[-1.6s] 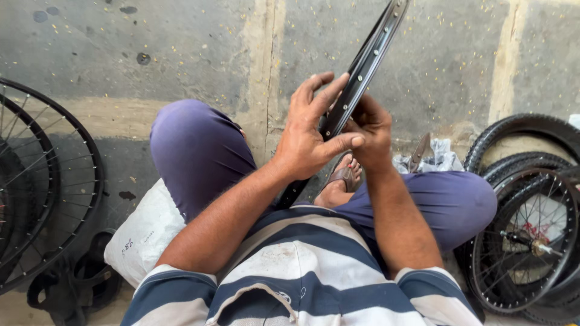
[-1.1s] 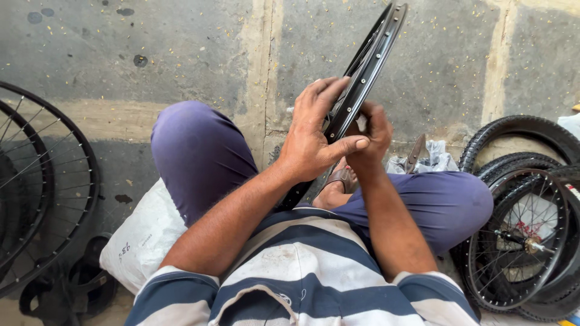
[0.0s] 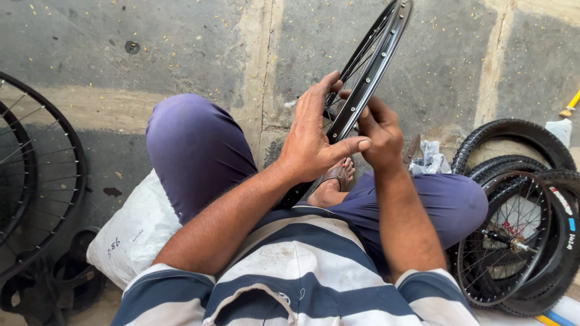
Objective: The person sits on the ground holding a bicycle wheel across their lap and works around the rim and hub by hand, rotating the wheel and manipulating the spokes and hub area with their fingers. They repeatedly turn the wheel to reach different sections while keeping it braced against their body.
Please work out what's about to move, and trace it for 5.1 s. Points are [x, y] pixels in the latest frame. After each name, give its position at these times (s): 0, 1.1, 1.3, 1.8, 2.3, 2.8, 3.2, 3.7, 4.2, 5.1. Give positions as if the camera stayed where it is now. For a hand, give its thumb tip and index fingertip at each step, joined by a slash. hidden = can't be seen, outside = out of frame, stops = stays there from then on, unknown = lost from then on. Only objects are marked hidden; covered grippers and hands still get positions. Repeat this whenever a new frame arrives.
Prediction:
black spoked bicycle wheel without tire: [341, 107] [343, 109] [345, 108] [343, 112] [347, 115] [351, 114] [353, 114] [354, 113] [353, 109] [337, 115]
left hand: [367, 148]/[331, 73] [369, 150]/[335, 76] [369, 148]/[337, 75] [328, 170]/[329, 123] [352, 141]/[351, 76] [353, 96]/[371, 104] [349, 81]/[375, 105] [357, 109]/[373, 105] [362, 92]/[366, 93] [350, 78]/[351, 104]
right hand: [360, 109]/[348, 97] [355, 123]/[350, 97] [346, 114]/[350, 104] [380, 94]/[378, 84] [375, 99]/[371, 81] [377, 113]/[380, 88] [363, 117]/[365, 96] [376, 120]/[382, 94] [356, 101]/[377, 94] [359, 113]/[362, 83]

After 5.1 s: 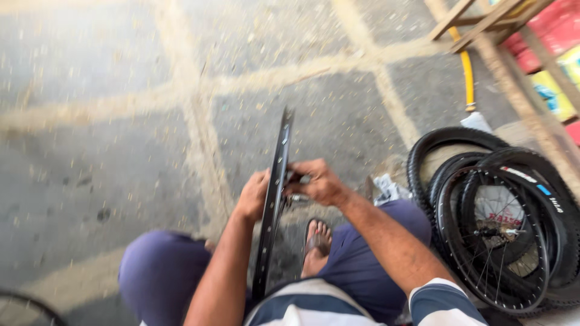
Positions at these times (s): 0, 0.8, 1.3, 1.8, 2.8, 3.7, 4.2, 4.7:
left hand: [272, 169]/[286, 184] [229, 164]/[265, 164] [291, 208]/[245, 162] [290, 212]/[249, 169] [279, 212]/[254, 165] [266, 184]/[279, 173] [275, 167]/[296, 178] [248, 169]/[296, 177]
right hand: [287, 191]/[279, 170] [270, 192]/[274, 169] [279, 167]/[270, 162] [272, 184]/[270, 167] [283, 185]/[281, 176] [283, 187]/[283, 168] [292, 187]/[286, 168] [277, 185]/[289, 179]

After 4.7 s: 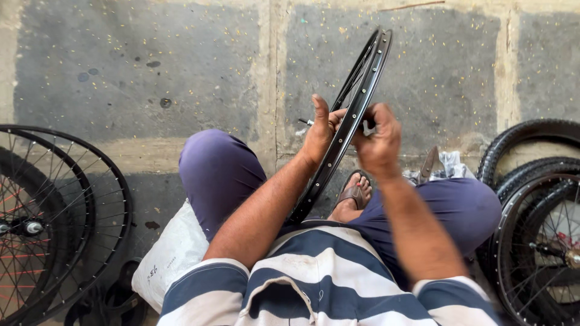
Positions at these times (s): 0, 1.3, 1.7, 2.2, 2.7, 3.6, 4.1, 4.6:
left hand: [318, 95]/[366, 121] [324, 109]/[345, 112] [333, 197]/[326, 147] [345, 162]/[345, 101] [345, 164]/[336, 106] [344, 161]/[335, 101] [337, 156]/[330, 98] [336, 151]/[319, 97]
right hand: [345, 123]/[360, 120] [331, 124]/[348, 114] [376, 108]/[365, 99] [362, 127]/[369, 115] [361, 110]/[356, 92] [337, 108]/[367, 110] [346, 109]/[341, 101] [338, 104]/[327, 98]

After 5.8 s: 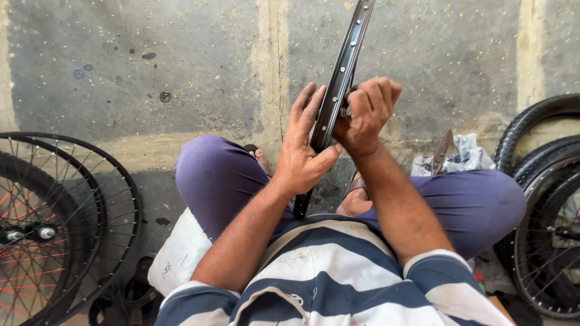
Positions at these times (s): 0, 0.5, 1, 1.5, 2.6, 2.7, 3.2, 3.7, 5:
black spoked bicycle wheel without tire: [331, 110] [328, 114] [327, 116] [332, 113] [334, 113] [335, 116] stops
left hand: [334, 147]/[321, 88] [336, 151]/[319, 88] [338, 150]/[320, 90] [342, 151]/[324, 90] [345, 153]/[326, 93] [345, 164]/[324, 105] [344, 151]/[337, 86] [324, 110]/[342, 98] [336, 109]/[356, 108]
right hand: [332, 100]/[351, 103] [342, 105]/[335, 89] [336, 118]/[334, 90] [345, 106]/[347, 95] [340, 99]/[352, 94] [350, 109]/[350, 97] [356, 118]/[354, 106] [350, 126]/[354, 104] [354, 131]/[347, 99]

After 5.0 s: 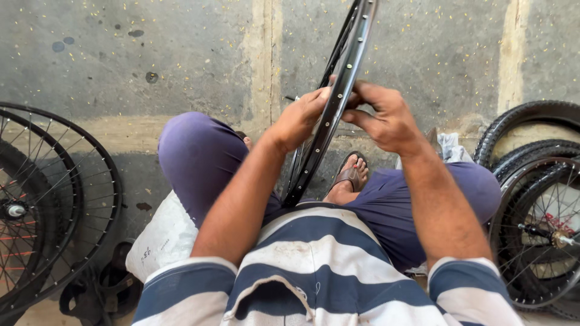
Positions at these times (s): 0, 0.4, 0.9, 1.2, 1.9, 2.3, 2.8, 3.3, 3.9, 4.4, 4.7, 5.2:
left hand: [328, 95]/[347, 96] [330, 94]/[339, 96] [336, 92]/[349, 105] [309, 83]/[355, 94] [334, 105]/[350, 100] [333, 90]/[354, 93] [338, 91]/[353, 98] [305, 94]/[334, 88] [321, 160]/[312, 118] [338, 137]/[343, 65] [335, 144]/[328, 73] [329, 93]/[342, 84]
right hand: [344, 117]/[339, 84] [331, 92]/[350, 91] [353, 110]/[351, 84] [346, 119]/[338, 94] [362, 109]/[359, 97] [341, 111]/[342, 80] [345, 109]/[339, 79] [330, 110]/[334, 86] [364, 88]/[358, 77] [352, 102]/[362, 92] [361, 82]/[351, 67] [353, 94]/[367, 73]

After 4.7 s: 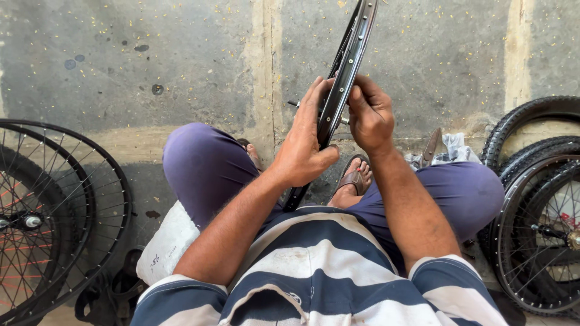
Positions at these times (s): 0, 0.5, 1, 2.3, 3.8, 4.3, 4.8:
black spoked bicycle wheel without tire: [330, 110] [332, 109] [329, 118] [325, 112] [321, 104] [317, 102] [319, 112]
left hand: [331, 150]/[321, 81] [325, 99]/[339, 89] [351, 73]/[368, 93] [336, 82]/[348, 87] [343, 133]/[303, 69] [340, 129]/[301, 71] [348, 128]/[307, 73]
right hand: [356, 88]/[345, 73] [348, 100]/[360, 79] [354, 107]/[344, 78] [332, 102]/[330, 72] [341, 85]/[332, 74] [328, 92]/[324, 70] [337, 79]/[345, 70]

